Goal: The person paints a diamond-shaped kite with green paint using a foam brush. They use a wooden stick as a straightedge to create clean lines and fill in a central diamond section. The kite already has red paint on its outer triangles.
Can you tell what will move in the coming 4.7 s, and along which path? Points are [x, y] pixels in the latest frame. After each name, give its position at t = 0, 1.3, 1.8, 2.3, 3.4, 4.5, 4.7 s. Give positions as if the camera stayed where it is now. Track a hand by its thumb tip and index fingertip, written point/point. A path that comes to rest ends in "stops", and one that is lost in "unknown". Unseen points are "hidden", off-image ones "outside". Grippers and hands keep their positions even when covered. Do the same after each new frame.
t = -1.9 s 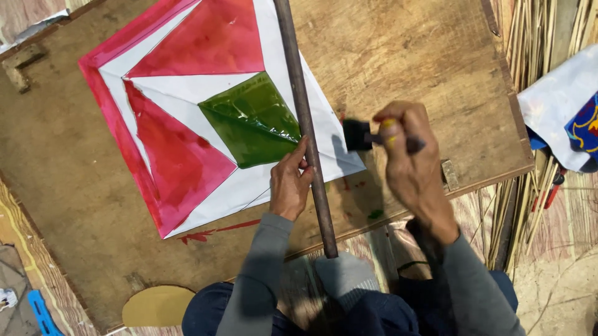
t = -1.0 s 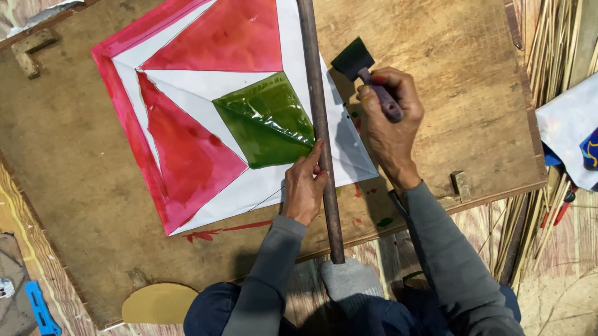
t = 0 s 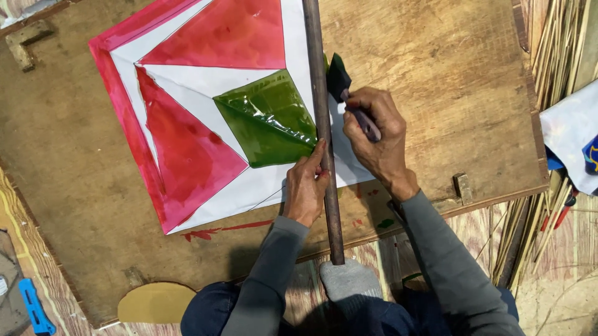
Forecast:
foam brush with purple handle: [349, 99] [370, 179] [401, 194] [358, 88] [383, 186] [406, 200] [391, 186]
right hand: [345, 111]/[349, 103] [368, 193]/[371, 182] [401, 207]/[405, 195] [355, 96]/[362, 91] [380, 198]/[385, 190] [403, 212]/[406, 202] [388, 198]/[393, 191]

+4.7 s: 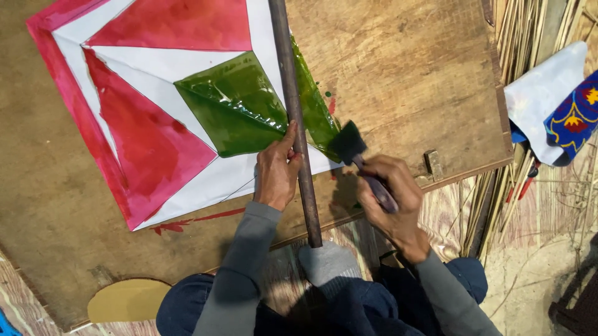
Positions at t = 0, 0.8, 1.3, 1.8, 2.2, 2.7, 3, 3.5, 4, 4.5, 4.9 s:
foam brush with purple handle: [362, 166] [338, 158] [377, 191] [383, 192] [407, 191] [413, 194] [418, 195] [421, 200] [450, 209] [443, 204] [434, 210]
dark wooden stick: [295, 117] [296, 118] [296, 117] [295, 117] [295, 117] [274, 90] [289, 96] [291, 143] [301, 137] [279, 150] [278, 158]
left hand: [299, 157]/[295, 125] [299, 157]/[295, 125] [299, 158]/[294, 126] [299, 158]/[295, 125] [307, 157]/[279, 122] [275, 164]/[265, 146] [260, 172]/[250, 149] [249, 186]/[248, 163] [253, 198]/[257, 175] [239, 193]/[238, 171] [240, 196]/[239, 176]
right hand: [360, 178]/[364, 171] [335, 170]/[340, 162] [373, 205]/[377, 197] [381, 205]/[384, 197] [401, 210]/[409, 201] [408, 213]/[416, 203] [410, 218]/[420, 204] [416, 219]/[426, 208] [458, 226]/[469, 220] [473, 205]/[469, 205] [463, 206]/[457, 206]

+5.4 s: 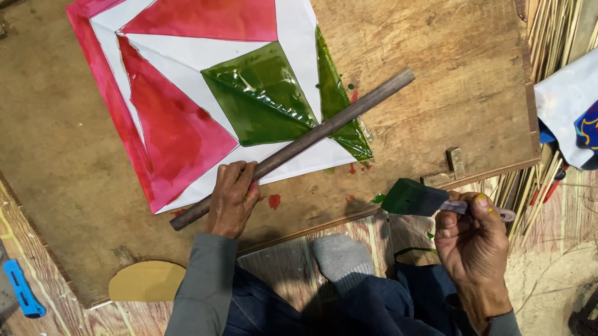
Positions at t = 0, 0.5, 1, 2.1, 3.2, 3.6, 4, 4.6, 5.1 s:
foam brush with purple handle: [448, 205] [443, 206] [439, 207] [324, 174] [281, 199] [300, 203] [298, 197] [272, 193] [263, 190]
left hand: [254, 181]/[254, 161] [253, 180]/[254, 159] [253, 179]/[253, 158] [238, 176]/[243, 169] [246, 183]/[241, 168] [249, 183]/[244, 167] [249, 184]/[244, 167] [230, 178]/[240, 171] [231, 177]/[239, 171]
right hand: [477, 200]/[470, 200] [473, 200]/[466, 202] [467, 202]/[462, 204] [320, 173]/[326, 165] [268, 201]/[271, 193] [295, 198]/[298, 195] [293, 194]/[295, 189] [266, 193]/[270, 188] [255, 189]/[259, 183]

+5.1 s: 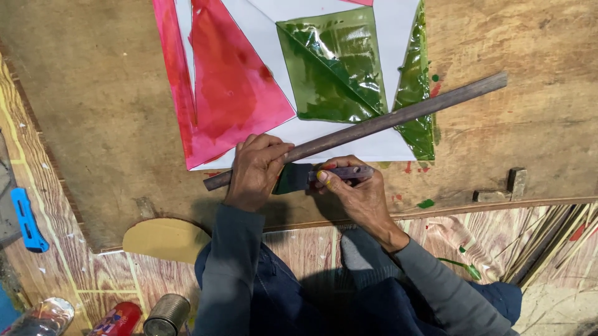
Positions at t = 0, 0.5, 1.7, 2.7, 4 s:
foam brush with purple handle: [323, 175] [340, 169] [437, 145] [397, 169] [449, 162]
right hand: [315, 173]/[319, 168] [337, 164]/[341, 160] [430, 138]/[438, 136] [387, 168]/[395, 160] [447, 157]/[456, 155]

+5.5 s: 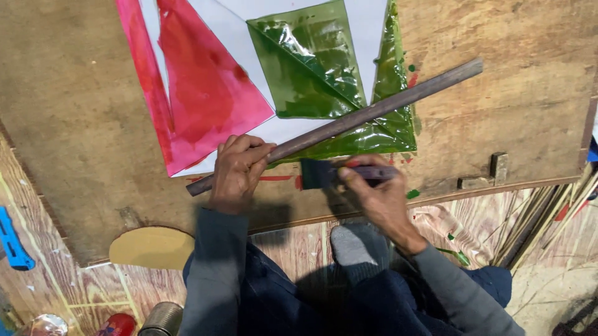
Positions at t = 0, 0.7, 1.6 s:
foam brush with purple handle: [347, 174] [440, 156] [390, 174]
right hand: [339, 175]/[346, 167] [438, 147]/[445, 147] [382, 170]/[389, 164]

